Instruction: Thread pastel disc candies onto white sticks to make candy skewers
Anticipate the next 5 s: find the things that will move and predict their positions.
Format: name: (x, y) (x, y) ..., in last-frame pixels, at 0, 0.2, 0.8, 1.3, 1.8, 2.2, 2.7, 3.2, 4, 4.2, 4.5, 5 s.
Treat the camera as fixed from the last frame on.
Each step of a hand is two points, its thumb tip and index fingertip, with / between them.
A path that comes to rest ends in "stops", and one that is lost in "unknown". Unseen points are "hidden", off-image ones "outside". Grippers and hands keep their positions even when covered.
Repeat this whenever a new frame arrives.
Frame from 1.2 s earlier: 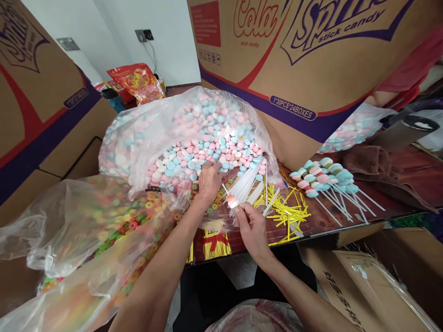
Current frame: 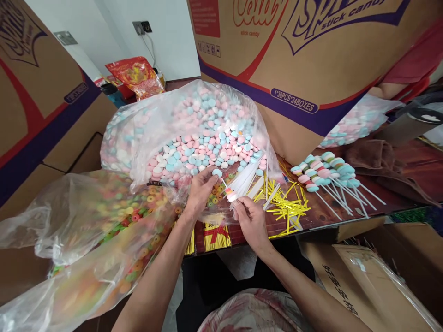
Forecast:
white skewer stick with pink candy: (231, 196) (227, 197) (228, 198) (233, 200) (236, 198) (235, 198) (230, 202) (226, 203) (231, 206) (235, 206) (242, 197) (241, 197)
blue disc candy: (217, 172) (214, 177) (221, 183) (226, 186) (232, 189) (230, 189) (224, 192) (220, 196) (225, 199) (231, 202) (238, 189) (237, 188)
small ring candy: hidden hidden hidden hidden hidden hidden (217, 184) (215, 190) (221, 195) (228, 197) (237, 184) (235, 183)
left hand: (220, 174)/(219, 168) (217, 179)/(219, 173) (217, 186)/(222, 177) (230, 195)/(238, 189) (214, 170)/(220, 170) (217, 172)/(221, 168) (220, 187)/(217, 177) (218, 191)/(220, 185) (224, 192)/(222, 185) (234, 196)/(230, 190) (229, 168)/(229, 172) (223, 168)/(227, 162)

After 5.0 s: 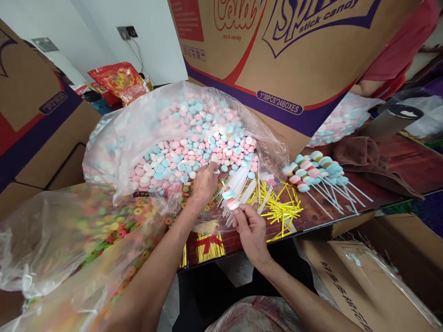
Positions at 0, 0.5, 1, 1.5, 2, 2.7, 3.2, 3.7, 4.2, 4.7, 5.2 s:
white skewer stick with pink candy: (233, 203) (233, 202) (228, 206) (223, 208) (224, 209) (226, 209) (219, 208) (335, 173) hidden hidden hidden
blue disc candy: (228, 195) (228, 193) (222, 197) (217, 200) (218, 200) (223, 203) (213, 200) (330, 161) hidden hidden hidden
small ring candy: (226, 189) (226, 188) (220, 192) (214, 195) (215, 197) (213, 196) (211, 196) hidden hidden hidden hidden
blue and white disc candy: hidden (223, 169) (211, 179) (207, 186) (211, 191) (221, 198) (208, 192) (326, 150) hidden hidden hidden
left hand: (214, 173)/(218, 167) (223, 170)/(226, 168) (214, 182)/(211, 174) (211, 192)/(208, 181) (211, 194)/(214, 187) (217, 198)/(223, 192) (205, 192)/(207, 186) (208, 183)/(205, 177) (210, 178)/(213, 176) (214, 173)/(217, 168) (215, 170)/(222, 168)
right hand: (236, 208)/(236, 222) (237, 208)/(237, 222) (233, 211)/(233, 225) (228, 214)/(229, 226) (228, 213)/(231, 226) (229, 212)/(231, 224) (225, 216)/(218, 218) (330, 179)/(319, 183) (289, 181)/(283, 181) (239, 181)/(239, 173) (240, 194)/(241, 179)

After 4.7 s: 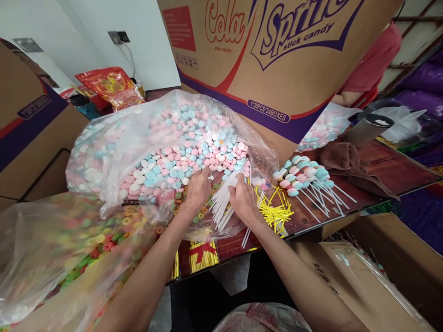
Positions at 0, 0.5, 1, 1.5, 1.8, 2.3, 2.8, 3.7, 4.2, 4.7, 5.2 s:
white skewer stick: hidden (235, 208) (230, 227) (225, 220) (224, 219) (214, 218) (214, 219) (217, 217) (218, 218) (214, 220) (213, 221)
white and blue disc candy: hidden hidden (206, 201) (205, 197) (206, 200) (200, 202) (201, 206) (213, 212) (214, 215) (210, 215) (208, 217)
orange ring candy: hidden hidden hidden hidden hidden hidden hidden hidden (198, 199) (200, 206) (200, 211)
left hand: (208, 179)/(211, 174) (209, 176)/(216, 174) (209, 195)/(203, 197) (205, 192)/(204, 196) (204, 199)/(208, 195) (206, 205)/(202, 195) (207, 213)/(201, 203) (200, 212)/(208, 203) (201, 200)/(199, 199) (202, 210)/(200, 206) (201, 211)/(198, 208)
right hand: (233, 187)/(233, 179) (234, 200)/(235, 185) (225, 217)/(220, 214) (224, 219)/(219, 220) (224, 220)/(218, 222) (219, 224)/(212, 224) (220, 224)/(212, 227) (217, 217)/(220, 229) (218, 220)/(220, 232) (216, 221)/(217, 232) (215, 223)/(213, 233)

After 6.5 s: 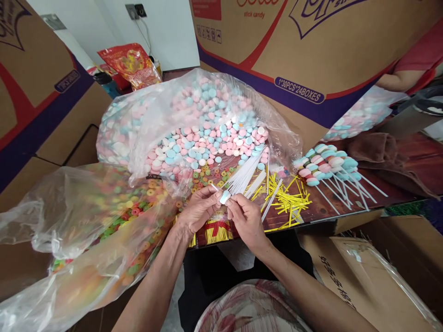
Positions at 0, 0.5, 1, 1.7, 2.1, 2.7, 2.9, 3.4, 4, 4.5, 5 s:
white skewer stick: (228, 200) (236, 198) (245, 191) (245, 191) (245, 192) (246, 193) (246, 193) (234, 198) (230, 200) (234, 199) (239, 198)
white and blue disc candy: (225, 197) (234, 195) (244, 187) (243, 187) (244, 187) (244, 188) (244, 188) (232, 193) (228, 195) (232, 195) (237, 194)
orange ring candy: (221, 193) (230, 190) (242, 181) (241, 181) (243, 180) (241, 181) (242, 181) (229, 189) (224, 190) (228, 190) (231, 189)
blue and white disc candy: hidden hidden hidden hidden (228, 164) (222, 182) (224, 185) (217, 176) (217, 178) (226, 183) (232, 186)
left hand: (223, 192)/(220, 191) (233, 187)/(229, 191) (239, 162)/(243, 161) (236, 158)/(244, 154) (228, 164)/(224, 161) (216, 184)/(219, 182) (218, 186)/(223, 186) (221, 179)/(218, 173) (217, 180)/(218, 173) (221, 186)/(228, 177) (226, 186)/(231, 176)
right hand: (229, 200)/(230, 214) (238, 198)/(236, 209) (246, 193)/(246, 207) (245, 193)/(245, 206) (246, 193)/(247, 208) (245, 195)/(246, 209) (245, 195)/(246, 209) (236, 201)/(235, 212) (232, 203)/(232, 214) (235, 201)/(237, 213) (239, 198)/(240, 211)

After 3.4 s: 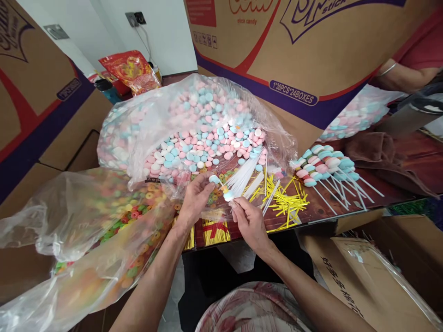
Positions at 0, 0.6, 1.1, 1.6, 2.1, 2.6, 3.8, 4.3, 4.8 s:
white and blue disc candy: (229, 196) (225, 197) (229, 197) (234, 196) (234, 195) (234, 195) (227, 198) (226, 199) (229, 204)
orange ring candy: (226, 191) (222, 193) (225, 192) (228, 191) (232, 190) (232, 190) (224, 193) (223, 195) (226, 202)
blue and white disc candy: (214, 179) (215, 181) (223, 185) (229, 188) (229, 187) (230, 185) (222, 188) (220, 190) (223, 200)
yellow ring candy: hidden hidden hidden hidden hidden hidden (212, 181) (215, 185) (220, 195)
left hand: (218, 181)/(215, 176) (214, 183)/(215, 175) (219, 188)/(225, 180) (223, 188)/(228, 179) (205, 175)/(211, 173) (219, 176)/(225, 175) (214, 180)/(214, 177) (217, 183)/(214, 178) (225, 193)/(219, 187)

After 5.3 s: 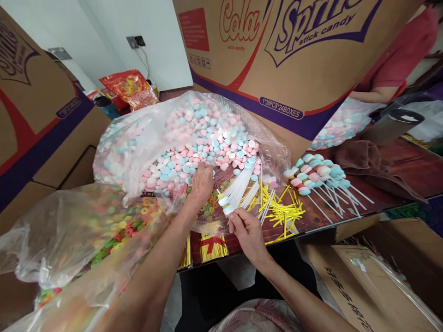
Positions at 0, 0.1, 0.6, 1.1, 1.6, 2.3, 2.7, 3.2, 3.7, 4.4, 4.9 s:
pale blue disc candy: hidden hidden hidden hidden hidden (210, 192) (208, 191) (209, 191) (210, 195) (213, 198) (219, 202)
left hand: (210, 172)/(216, 172) (210, 175)/(216, 172) (217, 161)/(222, 156) (218, 168)/(221, 167) (221, 169)/(224, 167) (210, 194)/(214, 188) (210, 195)/(210, 187) (210, 195)/(212, 187) (207, 198)/(214, 190) (209, 198)/(215, 193) (216, 203)/(222, 199)

